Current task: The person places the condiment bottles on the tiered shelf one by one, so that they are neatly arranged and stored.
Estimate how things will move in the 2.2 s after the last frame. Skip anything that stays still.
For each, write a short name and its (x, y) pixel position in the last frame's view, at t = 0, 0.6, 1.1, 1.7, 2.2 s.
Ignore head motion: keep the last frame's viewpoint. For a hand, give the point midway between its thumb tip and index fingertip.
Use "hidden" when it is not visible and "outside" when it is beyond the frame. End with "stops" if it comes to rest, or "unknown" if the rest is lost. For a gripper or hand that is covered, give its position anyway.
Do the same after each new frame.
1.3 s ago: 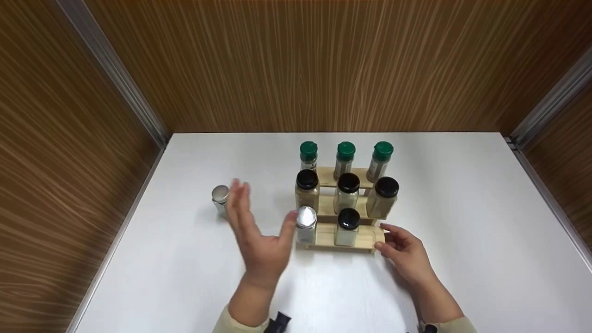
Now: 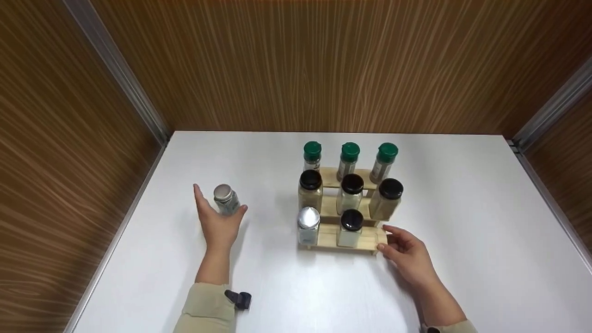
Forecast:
silver-capped glass spice jar: (227, 200) (227, 199) (229, 202) (239, 199) (247, 197)
left hand: (225, 193) (233, 191) (235, 193) (243, 191) (252, 188)

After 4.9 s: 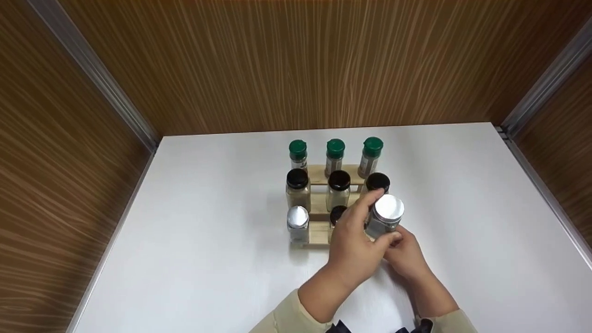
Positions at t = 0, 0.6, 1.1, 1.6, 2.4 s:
left hand: (396, 209) (403, 214) (402, 218) (393, 217) (384, 213)

